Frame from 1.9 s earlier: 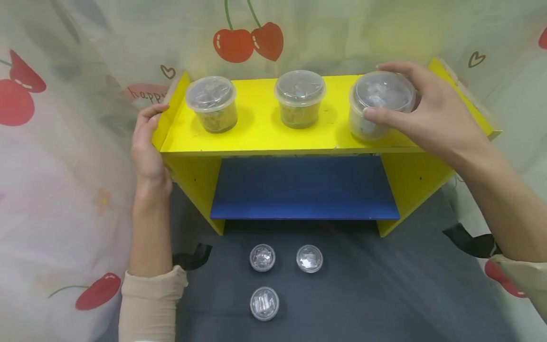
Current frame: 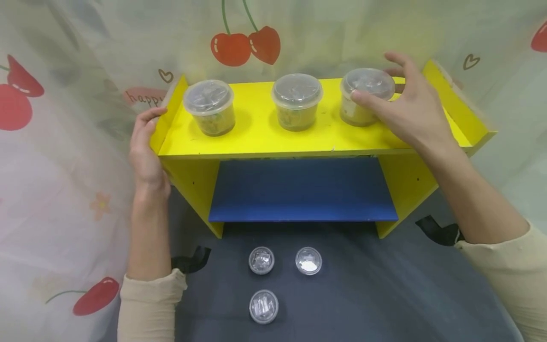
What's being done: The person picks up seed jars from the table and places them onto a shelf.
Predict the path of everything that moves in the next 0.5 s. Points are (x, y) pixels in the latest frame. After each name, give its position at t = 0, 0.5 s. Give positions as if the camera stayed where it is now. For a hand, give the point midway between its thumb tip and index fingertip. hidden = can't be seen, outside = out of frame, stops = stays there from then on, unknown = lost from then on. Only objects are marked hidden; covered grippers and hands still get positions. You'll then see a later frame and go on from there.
right hand: (369, 77) (383, 87)

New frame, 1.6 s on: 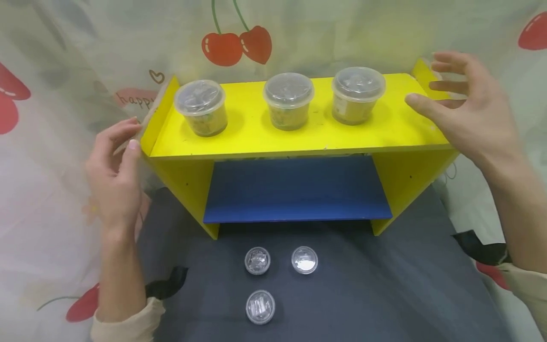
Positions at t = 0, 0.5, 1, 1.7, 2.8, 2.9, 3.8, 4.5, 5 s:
left hand: (143, 133) (157, 159) (178, 195) (208, 229) (230, 263) (231, 265) (250, 284) (261, 292) (268, 301)
right hand: (416, 82) (434, 87) (447, 92) (453, 108) (450, 114) (450, 115) (453, 112) stops

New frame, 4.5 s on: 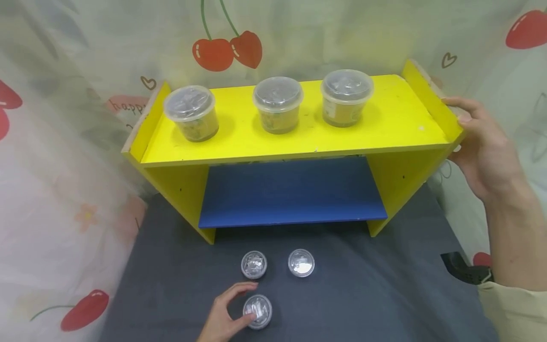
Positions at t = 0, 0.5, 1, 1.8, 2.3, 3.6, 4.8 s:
small clear lidded seed jar: (257, 312) (257, 312) (257, 311) (260, 306) (260, 299) (256, 281) (237, 246)
left hand: (257, 296) (264, 304) (264, 305) (267, 300) (267, 294) (259, 276) (240, 241)

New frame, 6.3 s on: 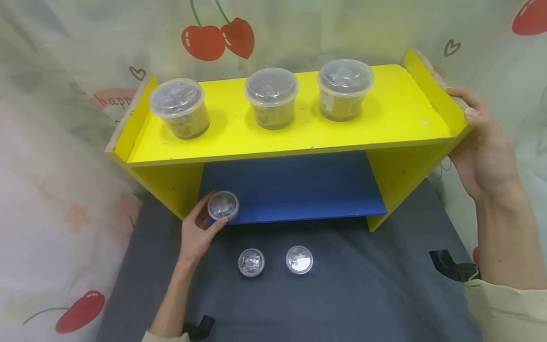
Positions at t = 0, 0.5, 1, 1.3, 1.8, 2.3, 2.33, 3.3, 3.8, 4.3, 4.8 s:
left hand: (222, 205) (219, 204) (217, 202) (215, 201) (208, 206) (206, 219) (206, 220) (233, 245) (244, 256) (250, 259) (256, 255)

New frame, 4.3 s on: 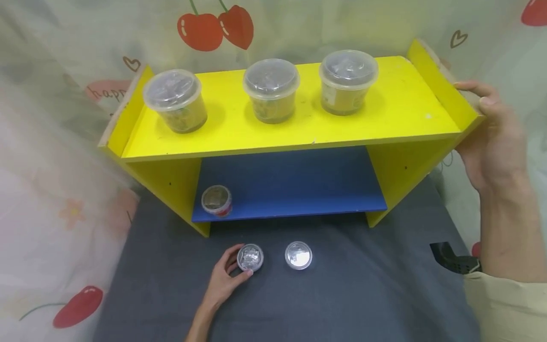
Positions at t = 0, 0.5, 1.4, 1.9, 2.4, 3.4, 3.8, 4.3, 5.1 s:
small clear lidded seed jar: (250, 257) (253, 257) (253, 253) (259, 251) (260, 239) (264, 209) (269, 200) (271, 197) (273, 197)
left hand: (249, 255) (255, 251) (255, 248) (260, 246) (261, 235) (263, 206) (267, 198) stops

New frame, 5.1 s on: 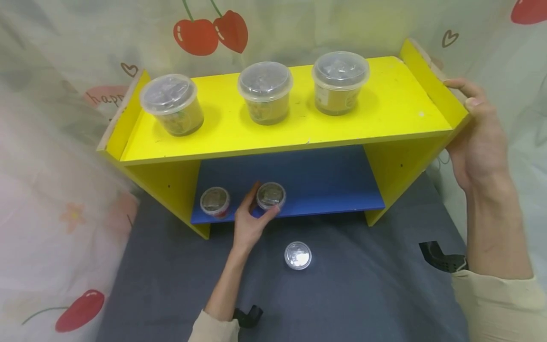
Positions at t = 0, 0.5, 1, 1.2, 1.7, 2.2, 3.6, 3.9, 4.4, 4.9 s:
left hand: (268, 195) (262, 204) (259, 218) (262, 224) (275, 239) (285, 247) (297, 252) (297, 251) (300, 250) (305, 247)

